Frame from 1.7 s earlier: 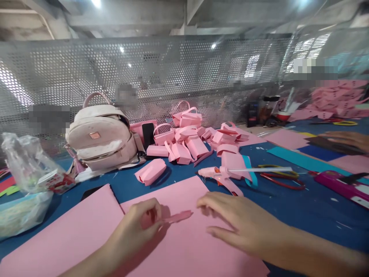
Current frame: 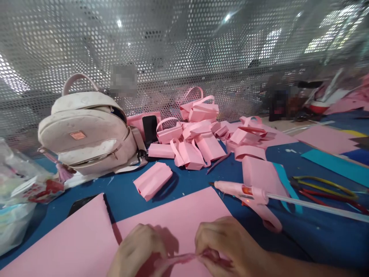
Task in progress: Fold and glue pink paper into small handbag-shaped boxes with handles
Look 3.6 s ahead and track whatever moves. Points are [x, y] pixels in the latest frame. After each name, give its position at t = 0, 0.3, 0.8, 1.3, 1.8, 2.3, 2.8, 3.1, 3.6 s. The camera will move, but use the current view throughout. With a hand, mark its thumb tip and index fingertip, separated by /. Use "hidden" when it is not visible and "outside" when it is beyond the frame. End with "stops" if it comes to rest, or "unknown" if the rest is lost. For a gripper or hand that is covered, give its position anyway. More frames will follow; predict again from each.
pink paper strip: [182, 259] [184, 254] [183, 254] [180, 257] [183, 257] [184, 259] [187, 259] stops
right hand: [203, 254]/[204, 262] [201, 252]/[204, 260] [201, 259]/[201, 264] [195, 256]/[196, 258] [195, 261]/[194, 262] [194, 257]/[195, 259] [196, 253]/[195, 256] [193, 247]/[198, 255] [198, 252]/[195, 257]

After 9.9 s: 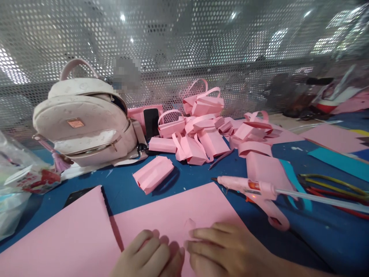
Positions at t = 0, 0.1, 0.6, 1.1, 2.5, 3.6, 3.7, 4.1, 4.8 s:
pink paper strip: [187, 250] [187, 252] [187, 257] [189, 255] [186, 259] stops
left hand: [174, 254]/[182, 248] [174, 253]/[182, 249] [175, 255]/[182, 250] [174, 258]/[182, 253] [172, 268]/[185, 257] [171, 258]/[181, 251] stops
right hand: [206, 255]/[187, 259] [204, 256]/[187, 258] [206, 238]/[192, 247] [198, 247]/[196, 243] [197, 239]/[194, 245] [189, 241]/[186, 251] [192, 242]/[185, 251] [193, 244]/[185, 254] [192, 239]/[189, 249]

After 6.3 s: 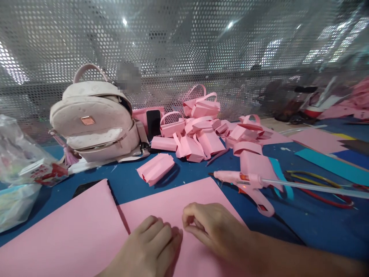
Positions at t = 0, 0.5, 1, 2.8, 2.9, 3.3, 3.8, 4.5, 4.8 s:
pink paper strip: [184, 237] [185, 237] [183, 240] [188, 249] [190, 259] [199, 262] [188, 266] [186, 260] [185, 241]
pink hot glue gun: [244, 182] [244, 182] [244, 182] [244, 182] [244, 182] [244, 182] [244, 182] [244, 183] [268, 190]
left hand: [174, 240]/[183, 234] [174, 238]/[181, 234] [173, 239]/[182, 235] [170, 271]/[173, 272] [171, 268]/[173, 276] [178, 269]/[175, 265] [172, 225]/[183, 228] outside outside
right hand: [190, 223]/[190, 227] [190, 225]/[189, 233] [191, 227]/[187, 240] outside outside [222, 259]/[211, 257] [283, 227]/[295, 240] [248, 197]/[242, 192] [269, 206]/[249, 195]

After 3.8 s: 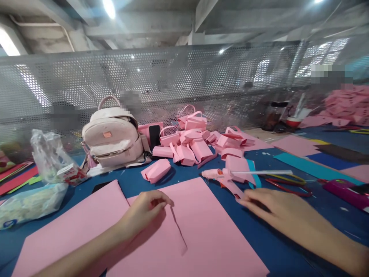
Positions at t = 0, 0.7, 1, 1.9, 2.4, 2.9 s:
pink paper strip: [176, 229] [174, 219] [174, 212] [179, 217] [177, 211] [178, 213]
pink hot glue gun: [221, 176] [222, 176] [229, 175] [182, 194] [178, 188] [176, 188]
left hand: [166, 202]/[174, 206] [180, 246]/[188, 244] [195, 245]/[193, 244] [169, 227]/[164, 216] [166, 224]/[164, 214] [164, 223]/[164, 215]
right hand: [241, 200]/[252, 211] [223, 186]/[222, 185] [228, 185]/[221, 182] [185, 201]/[181, 196] [181, 193]/[191, 202] [181, 193]/[200, 205]

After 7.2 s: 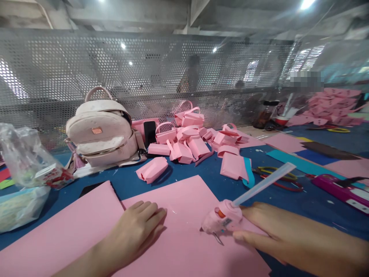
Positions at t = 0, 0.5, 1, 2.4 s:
pink paper strip: [181, 222] [183, 220] [184, 220] [188, 218]
pink hot glue gun: hidden [231, 214] [233, 202] [233, 174]
left hand: [164, 224]/[167, 218] [163, 223]/[167, 218] [162, 222]/[168, 217] [169, 207]/[171, 208]

